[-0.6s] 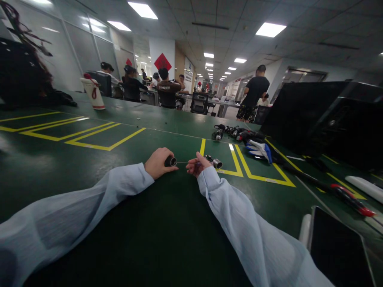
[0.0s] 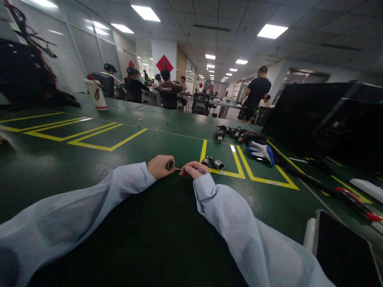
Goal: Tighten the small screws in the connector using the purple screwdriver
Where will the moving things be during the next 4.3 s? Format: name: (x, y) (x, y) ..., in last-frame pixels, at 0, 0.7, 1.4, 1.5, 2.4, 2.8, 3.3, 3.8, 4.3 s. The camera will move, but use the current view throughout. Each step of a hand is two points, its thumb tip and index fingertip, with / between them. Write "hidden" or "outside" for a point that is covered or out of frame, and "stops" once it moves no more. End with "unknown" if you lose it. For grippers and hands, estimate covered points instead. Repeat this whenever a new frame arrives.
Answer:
cylindrical metal connector: (170, 165) (170, 169) (168, 167) (169, 168) (172, 170) (169, 169) (172, 174) (171, 170) (170, 170)
purple screwdriver: (193, 171) (192, 171) (183, 169) (183, 170) (184, 173) (184, 172) (188, 175) (186, 172) (184, 172)
left hand: (177, 169)/(172, 168) (177, 172)/(173, 171) (176, 170)/(171, 169) (177, 170)/(172, 170) (177, 172)/(173, 172) (178, 172)/(172, 171) (178, 176)/(174, 175) (179, 173)/(173, 173) (177, 172)/(172, 172)

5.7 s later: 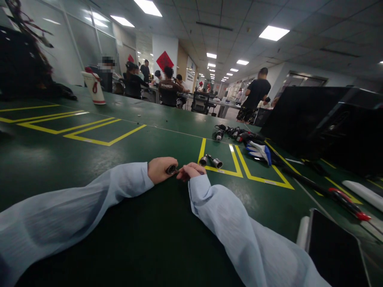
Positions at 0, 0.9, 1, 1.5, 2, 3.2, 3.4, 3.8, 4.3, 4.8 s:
purple screwdriver: (183, 171) (185, 170) (185, 169) (185, 168) (184, 168) (186, 168) (186, 169) (186, 170) (189, 170) (194, 174)
left hand: (177, 172)/(173, 172) (177, 169)/(173, 171) (177, 169)/(172, 170) (177, 168)/(172, 169) (177, 169)/(173, 168) (178, 169)/(173, 168) (179, 169)/(172, 169) (178, 171)/(173, 171) (180, 174)/(173, 171) (183, 188)/(174, 179)
right hand: (182, 167)/(182, 171) (184, 164)/(182, 171) (184, 164)/(182, 169) (184, 163)/(183, 169) (184, 163)/(182, 168) (188, 157)/(184, 168) (189, 158)/(184, 167) (186, 159)/(182, 169) (192, 157)/(187, 169) (194, 157)/(198, 173)

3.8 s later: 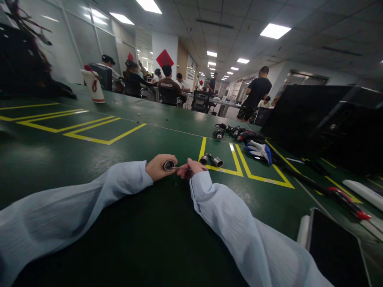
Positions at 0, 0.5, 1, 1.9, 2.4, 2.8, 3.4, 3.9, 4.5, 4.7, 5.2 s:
cylindrical metal connector: (169, 166) (169, 167) hidden hidden hidden (141, 165) (137, 158) (146, 163) (150, 172) (151, 173) (153, 174)
purple screwdriver: (187, 168) (189, 169) (195, 173) (195, 174) (193, 164) (167, 194) (150, 218) (185, 180) (169, 194) (169, 193) (180, 189)
left hand: (178, 170)/(173, 170) (180, 173)/(174, 170) (183, 187)/(174, 178) (181, 186)/(177, 183) (171, 179)/(165, 180) (144, 159)/(141, 169) (146, 157)/(143, 160) (153, 168)/(153, 158) (158, 180)/(159, 166) (157, 181)/(160, 167) (156, 178)/(160, 166)
right hand: (187, 157)/(182, 167) (192, 156)/(187, 168) (194, 156)/(198, 171) (193, 156)/(200, 171) (196, 151)/(192, 161) (153, 199)/(152, 195) (129, 220)/(124, 209) (169, 171)/(172, 198) (144, 193)/(162, 219) (144, 193)/(160, 217) (163, 180)/(159, 189)

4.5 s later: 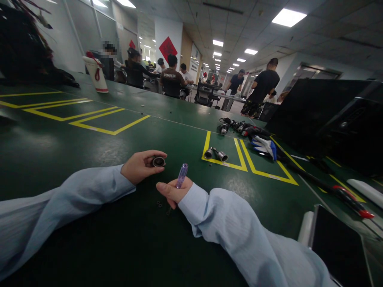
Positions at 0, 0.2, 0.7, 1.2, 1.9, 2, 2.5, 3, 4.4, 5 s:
cylindrical metal connector: (158, 162) (158, 163) (161, 164) (163, 167) stops
purple screwdriver: (179, 184) (178, 183) (189, 180) (182, 181) (181, 183) (187, 183) (184, 183) (185, 183) (180, 184) (181, 185)
right hand: (155, 181)/(172, 207) (153, 182)/(169, 205) (173, 170)/(168, 179) (170, 173)/(162, 176) (167, 174)/(161, 181) (169, 170)/(166, 190) (162, 172)/(170, 200) (170, 168)/(167, 194) (165, 173)/(161, 183) (159, 174)/(164, 203)

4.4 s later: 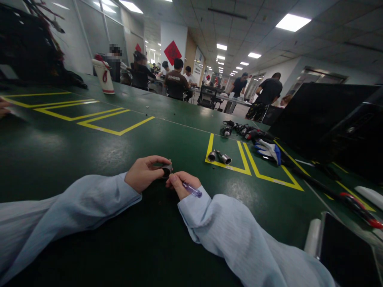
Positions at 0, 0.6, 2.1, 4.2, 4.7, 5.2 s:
cylindrical metal connector: (167, 171) (167, 170) (168, 171) (114, 137) (176, 148) (184, 151)
purple screwdriver: (185, 186) (186, 187) (185, 185) (203, 163) (196, 159) (199, 156)
left hand: (170, 172)/(170, 164) (169, 173)/(171, 163) (171, 173)/(173, 164) (122, 141)/(117, 133) (184, 154)/(179, 149) (193, 156)/(186, 156)
right hand: (170, 175)/(166, 184) (165, 176)/(169, 205) (172, 175)/(165, 181) (189, 153)/(186, 161) (195, 156)/(192, 155) (200, 155)/(198, 153)

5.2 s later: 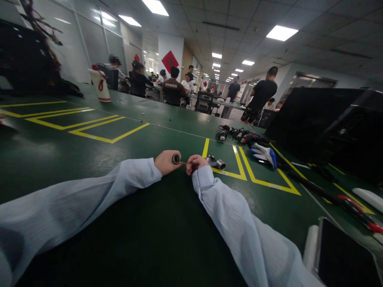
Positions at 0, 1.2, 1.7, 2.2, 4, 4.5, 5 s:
cylindrical metal connector: (176, 159) (176, 165) stops
purple screwdriver: (190, 163) (196, 168) (195, 167) (196, 167) (196, 171) (195, 170) hidden
left hand: (184, 164)/(178, 163) (182, 168)/(178, 170) (182, 169)/(178, 171) (179, 169)/(177, 171) (184, 172)/(180, 174) stops
right hand: (192, 163)/(190, 160) (187, 166)/(184, 166) stops

